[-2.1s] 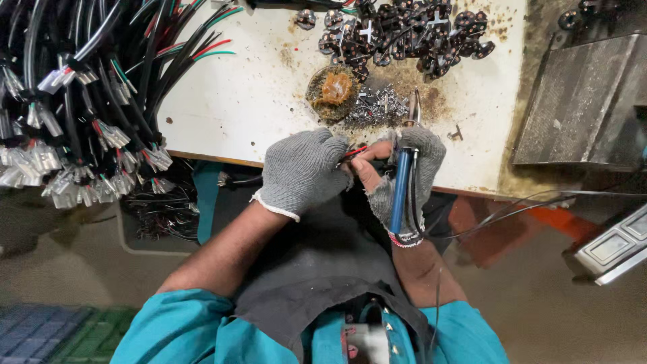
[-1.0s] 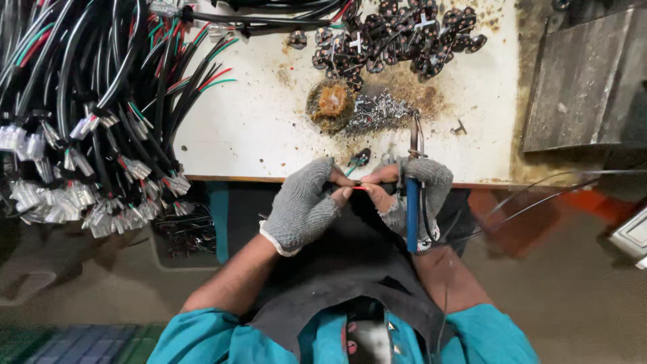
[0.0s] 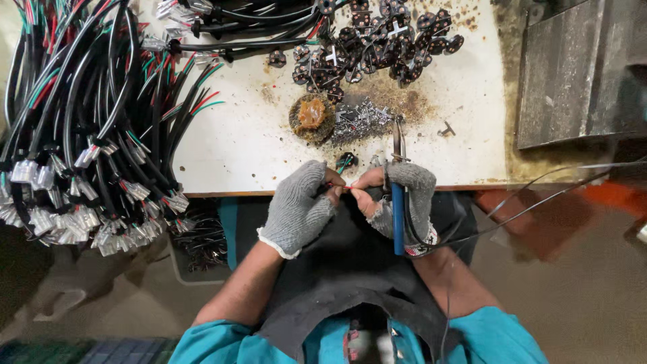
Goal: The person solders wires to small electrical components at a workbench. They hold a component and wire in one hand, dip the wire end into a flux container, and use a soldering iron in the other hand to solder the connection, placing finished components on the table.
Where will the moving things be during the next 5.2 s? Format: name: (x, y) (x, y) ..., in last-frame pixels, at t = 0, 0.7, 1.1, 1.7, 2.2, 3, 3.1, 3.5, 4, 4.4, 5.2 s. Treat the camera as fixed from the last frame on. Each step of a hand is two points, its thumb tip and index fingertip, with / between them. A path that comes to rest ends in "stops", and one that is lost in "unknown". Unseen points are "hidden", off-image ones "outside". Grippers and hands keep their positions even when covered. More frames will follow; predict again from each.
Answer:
blue-handled soldering iron: (397, 188) (402, 185) (395, 186) (409, 193) (400, 167) (401, 166) (402, 166) (401, 166) (397, 182) (400, 189) (369, 180)
black cable with round component on its wires: (334, 183) (329, 185) (327, 185) (319, 196) (266, 121) (266, 122) (265, 122) (266, 123) (294, 193) (331, 204) (321, 177)
left hand: (336, 192)/(336, 186) (345, 196)/(337, 192) (343, 199)/(335, 194) (334, 199)/(324, 203) (287, 130)/(278, 129) (288, 130)/(276, 127) (289, 130)/(277, 128) (290, 132)/(279, 129) (308, 204)/(295, 201) (341, 222)/(333, 219) (327, 185)/(318, 179)
right hand: (354, 189)/(372, 175) (354, 192)/(361, 190) (353, 192)/(362, 191) (365, 198)/(388, 178) (364, 159)/(376, 152) (365, 158)/(371, 155) (365, 158)/(371, 156) (365, 157)/(371, 156) (353, 183)/(360, 164) (350, 196)/(357, 179) (337, 187)/(343, 162)

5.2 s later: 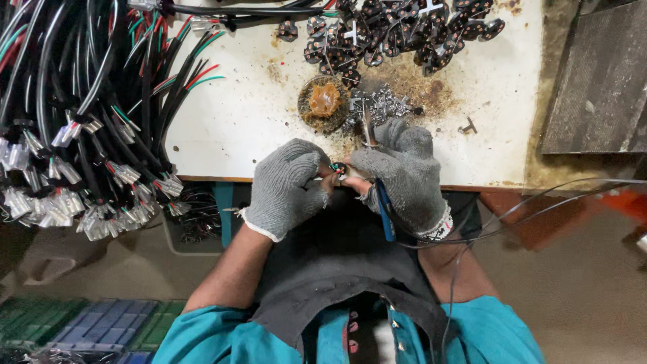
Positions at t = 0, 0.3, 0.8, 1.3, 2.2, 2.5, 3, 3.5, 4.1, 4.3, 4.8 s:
blue-handled soldering iron: (379, 180) (378, 184) (381, 195) (389, 217) (385, 223) stops
right hand: (343, 185)/(352, 158) (345, 184)/(351, 161) (347, 207)/(357, 171) (368, 212)/(366, 194) (371, 208)/(359, 198) (363, 209)/(357, 201) (370, 216)/(367, 202) (367, 212)/(359, 201) (368, 212)/(364, 201) stops

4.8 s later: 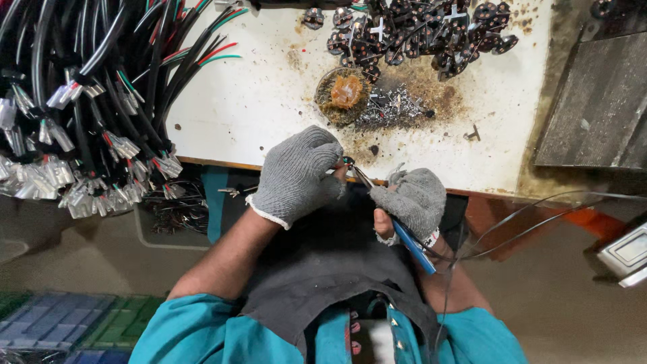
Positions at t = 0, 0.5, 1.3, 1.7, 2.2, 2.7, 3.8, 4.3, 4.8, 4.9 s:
blue-handled soldering iron: (392, 220) (392, 221) (466, 176) (410, 72) (429, 75) (404, 168) (417, 195) (384, 185) (385, 190) (391, 190)
black cable with round component on its wires: (333, 169) (332, 169) (334, 170) (332, 171) (331, 172) (332, 171) (332, 172) (332, 171) (317, 181) (303, 191)
small round black component: hidden hidden hidden hidden (401, 63) (374, 151) stops
left hand: (341, 173)/(336, 163) (340, 175)/(336, 164) (339, 172)/(334, 165) (340, 172)/(333, 164) (341, 172)/(333, 166) (341, 171)/(332, 165) (340, 172)/(333, 165) (339, 176)/(331, 166) (323, 188)/(320, 169) (301, 201)/(299, 185)
right hand: (376, 207)/(374, 196) (375, 208)/(371, 199) (436, 172)/(457, 130) (398, 62)/(403, 35) (398, 72)/(422, 45) (384, 149)/(390, 140) (381, 182)/(380, 168) (360, 176)/(360, 167) (362, 179)/(354, 164) (365, 179)/(359, 169)

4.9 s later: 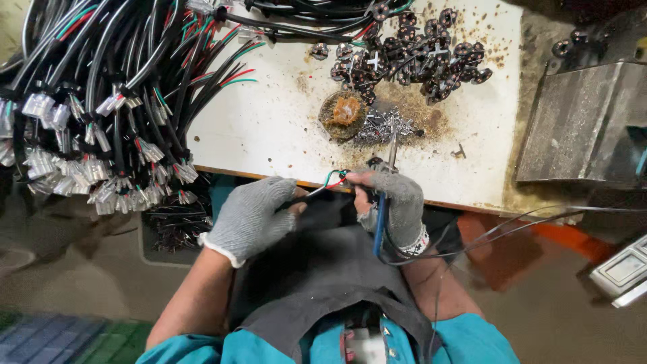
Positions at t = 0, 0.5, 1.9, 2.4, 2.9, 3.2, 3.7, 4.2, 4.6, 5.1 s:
blue-handled soldering iron: (384, 196) (407, 192) (392, 196) (384, 221) (381, 221) (381, 221) (382, 220) (380, 219) (376, 216) (375, 215)
small round black component: (374, 163) (378, 168) (352, 187) (340, 169) (345, 174) (345, 175) (345, 173) (346, 175) (345, 174) (338, 168)
left hand: (303, 207)/(301, 192) (412, 44)/outside (346, 193)/(342, 184) (336, 175)/(337, 161) (340, 178)/(341, 168) (340, 179)/(340, 170) (339, 178)/(340, 167) (344, 182)/(341, 171) (343, 178)/(343, 168) (341, 172)/(339, 163)
right hand: (362, 187)/(356, 176) (382, 182)/(388, 157) (351, 191)/(371, 181) (365, 205)/(372, 217) (360, 217)/(378, 225) (363, 217)/(364, 224) (360, 219)/(377, 225) (370, 217)/(361, 222) (367, 215)/(358, 222) (371, 219)/(359, 220)

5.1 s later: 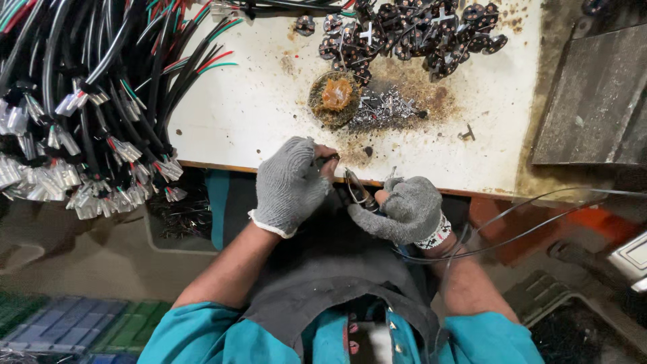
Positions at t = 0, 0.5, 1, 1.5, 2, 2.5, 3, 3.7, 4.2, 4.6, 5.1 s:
blue-handled soldering iron: (374, 207) (389, 217) (402, 215) (452, 197) (494, 19) (430, 11) (466, 71) (397, 160) (400, 163) (479, 195) (407, 201)
small round black component: (333, 159) (342, 167) (346, 166) (338, 161) (359, 153) (353, 151) (357, 149) stops
black cable with red and green wires: hidden hidden hidden hidden hidden hidden hidden hidden outside (342, 187) (339, 199)
pile of round black components: (410, 34) (410, 34) (410, 34) (410, 34) (410, 34) (374, 38) (388, 59) (398, 64) stops
left hand: (336, 163)/(332, 153) (338, 169)/(343, 157) (338, 170)/(336, 160) (335, 169)/(336, 149) (344, 169)/(344, 167) (337, 169)/(341, 160) (342, 163)/(344, 157) (315, 191)/(312, 180) (52, 42)/(31, 32) (304, 204)/(302, 207) (346, 221)/(346, 184)
right hand: (371, 211)/(357, 214) (373, 210)/(369, 205) (376, 209)/(377, 199) (428, 207)/(441, 162) (418, 49)/outside (371, 54)/outside (403, 75)/(478, 24) (351, 149)/(378, 150) (356, 149)/(377, 147) (414, 176)/(414, 171) (354, 198)/(362, 193)

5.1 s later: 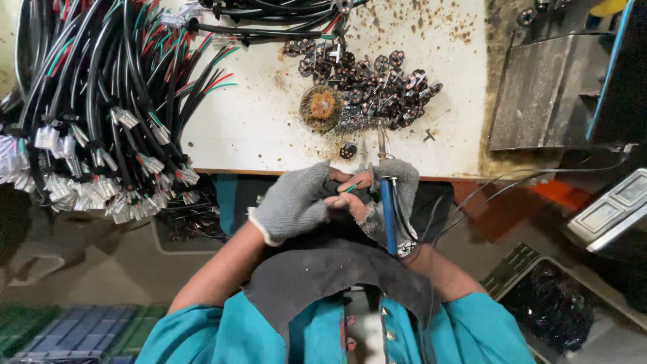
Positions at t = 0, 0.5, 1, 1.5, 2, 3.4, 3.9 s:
blue-handled soldering iron: (386, 188) (401, 191) (406, 184) (403, 182) (399, 180) (392, 170) (390, 170)
black cable with red and green wires: (334, 190) (336, 181) (328, 188) (328, 186) (329, 186) (327, 182) (321, 176)
left hand: (340, 207)/(338, 179) (344, 190)/(330, 182) (343, 191)/(343, 184) (339, 187)/(336, 180) (340, 190)/(336, 185) (340, 181)/(334, 181) (340, 175)/(337, 174)
right hand: (345, 189)/(351, 184) (362, 181)/(371, 177) (360, 184)/(367, 182) (357, 183)/(363, 177) (355, 181)/(363, 180) (351, 178)/(369, 159) (345, 179)/(360, 168)

